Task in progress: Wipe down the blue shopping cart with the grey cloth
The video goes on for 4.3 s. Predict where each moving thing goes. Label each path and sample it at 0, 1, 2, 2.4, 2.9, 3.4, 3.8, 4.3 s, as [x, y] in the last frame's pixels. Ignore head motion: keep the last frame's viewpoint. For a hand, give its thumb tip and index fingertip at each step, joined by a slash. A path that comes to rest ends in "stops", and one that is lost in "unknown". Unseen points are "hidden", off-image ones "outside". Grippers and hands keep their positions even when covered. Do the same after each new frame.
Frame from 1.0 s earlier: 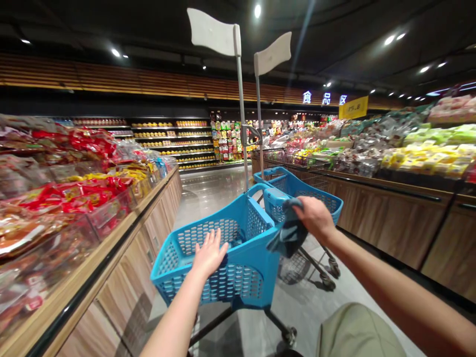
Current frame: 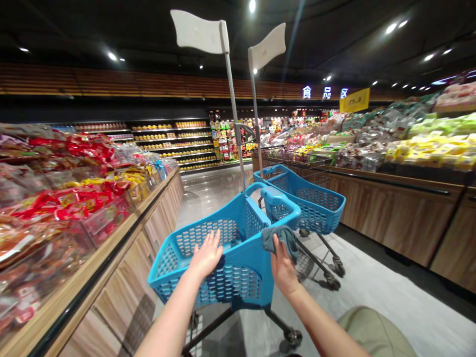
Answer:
blue shopping cart: [223, 256] [229, 249] [226, 259] [225, 255] [208, 265] [184, 271] [190, 267] [227, 255]
grey cloth: [281, 241] [296, 226] [299, 208] [290, 217] [256, 248] [243, 209] [239, 211] [273, 220]
left hand: [220, 247]/[219, 232] [235, 245]/[231, 231] [228, 248]/[225, 233] [226, 248]/[222, 234] [214, 232]/[206, 217] [243, 243]/[228, 213] [226, 246]/[217, 216] [215, 233]/[214, 215]
right hand: [274, 251]/[276, 235] [277, 204]/[285, 207] [303, 194]/[301, 183] [282, 216]/[281, 212] [252, 215]/[258, 223] [239, 200]/[240, 198] [239, 205]/[244, 204] [261, 212]/[258, 205]

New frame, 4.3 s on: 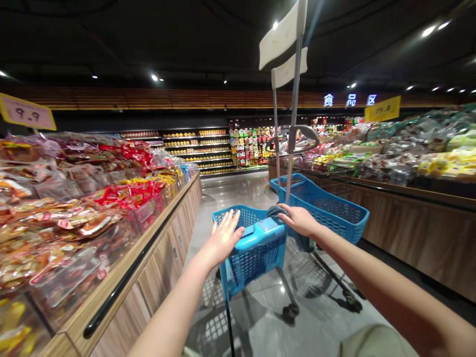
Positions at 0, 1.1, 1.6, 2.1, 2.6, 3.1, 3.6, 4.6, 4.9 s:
blue shopping cart: [249, 248] [263, 244] [258, 245] [260, 244] [254, 246] [254, 248] [253, 249] [255, 246] [258, 245]
grey cloth: [290, 223] [316, 245] [294, 240] [274, 185] [280, 228] [274, 242] [258, 237] [280, 227] [283, 223]
left hand: [240, 228]/[237, 213] [235, 222]/[230, 207] [223, 222]/[221, 205] [222, 223]/[219, 206] [216, 225]/[214, 207] [217, 226]/[215, 207] [218, 227]/[218, 208] [225, 225]/[222, 207] [231, 223]/[227, 206]
right hand: [278, 215]/[275, 208] [309, 220]/[306, 216] [276, 228]/[275, 221] [274, 158]/[275, 163] [283, 216]/[280, 221] [271, 239]/[276, 218] [258, 249]/[250, 231] [286, 228]/[279, 219] [285, 222]/[277, 214]

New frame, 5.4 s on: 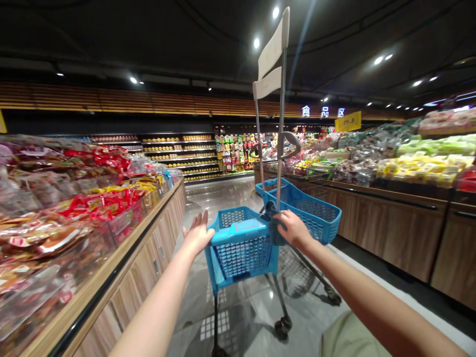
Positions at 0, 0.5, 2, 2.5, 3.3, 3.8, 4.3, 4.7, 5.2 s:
blue shopping cart: [241, 248] [237, 247] [221, 268] [221, 265] [224, 264] [223, 268] stops
grey cloth: [274, 223] [260, 233] [242, 243] [239, 266] [276, 247] [252, 271] [257, 248] [257, 264] [245, 286]
left hand: [210, 229]/[208, 212] [195, 227]/[194, 213] [206, 221]/[201, 207] [214, 222]/[206, 207] [214, 224]/[204, 209] [214, 224]/[204, 208] [210, 226]/[200, 209] [214, 226]/[204, 209] [216, 223]/[208, 207]
right hand: [276, 225]/[269, 219] [264, 232]/[258, 227] [248, 234]/[245, 226] [240, 270]/[233, 246] [284, 251]/[268, 244] [259, 262]/[241, 247] [268, 257]/[257, 238] [268, 265]/[253, 250] [247, 273]/[231, 247]

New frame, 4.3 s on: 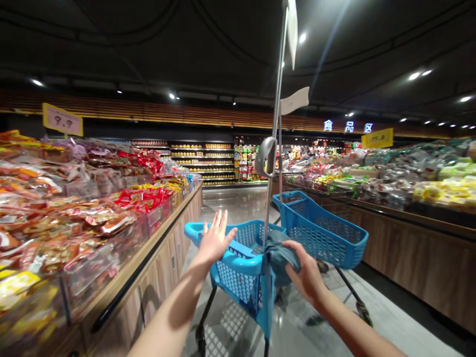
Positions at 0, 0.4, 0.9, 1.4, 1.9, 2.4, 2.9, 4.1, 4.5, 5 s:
blue shopping cart: [242, 268] [243, 272] [242, 271] [239, 269] [242, 263] [247, 257] [253, 266] [252, 271] [245, 269] [249, 270]
grey cloth: [279, 258] [277, 275] [267, 292] [253, 285] [250, 254] [234, 263] [309, 281] [254, 277] [304, 297] [284, 288]
left hand: [234, 230]/[226, 213] [238, 230]/[229, 213] [241, 228]/[233, 212] [231, 229]/[225, 211] [232, 226]/[219, 208] [235, 247]/[220, 215] [216, 244]/[211, 216] [241, 268]/[237, 237] [232, 252]/[226, 233] [236, 252]/[228, 236]
right hand: [289, 269]/[279, 248] [288, 278]/[273, 260] [269, 280]/[254, 253] [263, 277]/[256, 257] [256, 244]/[250, 235] [236, 264]/[231, 248] [309, 271]/[302, 263] [258, 270]/[256, 263] [300, 287]/[296, 278] [282, 282]/[280, 276]

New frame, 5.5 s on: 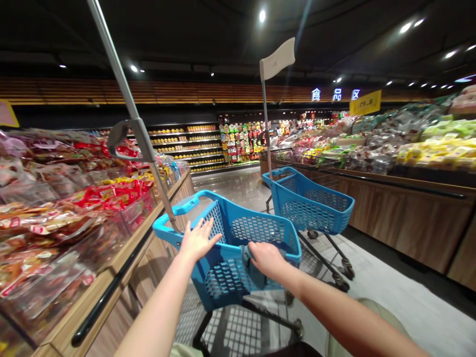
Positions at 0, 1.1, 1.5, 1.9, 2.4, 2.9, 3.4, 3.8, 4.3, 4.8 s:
blue shopping cart: [234, 253] [238, 250] [237, 257] [234, 256] [240, 253] [250, 257] [254, 255] [245, 241] [256, 245] [255, 241]
grey cloth: [252, 266] [295, 258] [267, 311] [284, 266] [281, 273] [280, 275] [275, 225] [259, 243] [302, 202] [262, 243]
left hand: [221, 234]/[214, 220] [235, 236]/[227, 221] [229, 240]/[217, 226] [225, 241]/[219, 223] [236, 260]/[224, 240] [231, 267]/[224, 236] [229, 257]/[226, 232] [240, 255]/[230, 239] [234, 253]/[225, 238] [229, 245]/[224, 232]
right hand: [253, 258]/[253, 252] [302, 259]/[296, 251] [282, 315]/[268, 297] [295, 272]/[284, 262] [287, 279]/[281, 268] [285, 271]/[274, 266] [279, 222]/[274, 217] [266, 246]/[260, 238] [311, 202]/[303, 196] [257, 250]/[259, 239]

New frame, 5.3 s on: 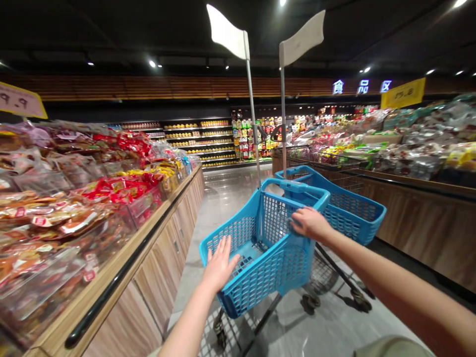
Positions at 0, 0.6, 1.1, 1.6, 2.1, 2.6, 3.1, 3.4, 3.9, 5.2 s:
blue shopping cart: [264, 248] [266, 238] [262, 244] [260, 243] [265, 237] [265, 234] [265, 231] [264, 233] [258, 236] [245, 242]
grey cloth: [295, 224] [255, 251] [297, 214] [310, 215] [245, 247] [277, 226] [247, 246] [269, 235] [292, 210] [304, 204]
left hand: [236, 254]/[229, 238] [221, 236]/[215, 226] [224, 246]/[218, 231] [219, 235]/[211, 225] [218, 230]/[209, 225] unknown
right hand: [290, 224]/[292, 223] [256, 250]/[259, 249] [299, 213]/[300, 211] [311, 213]/[311, 210] [244, 250]/[247, 246] [283, 230]/[278, 224] [250, 266]/[241, 262] [278, 248]/[269, 244] [293, 206]/[293, 204] [305, 197]/[303, 197]

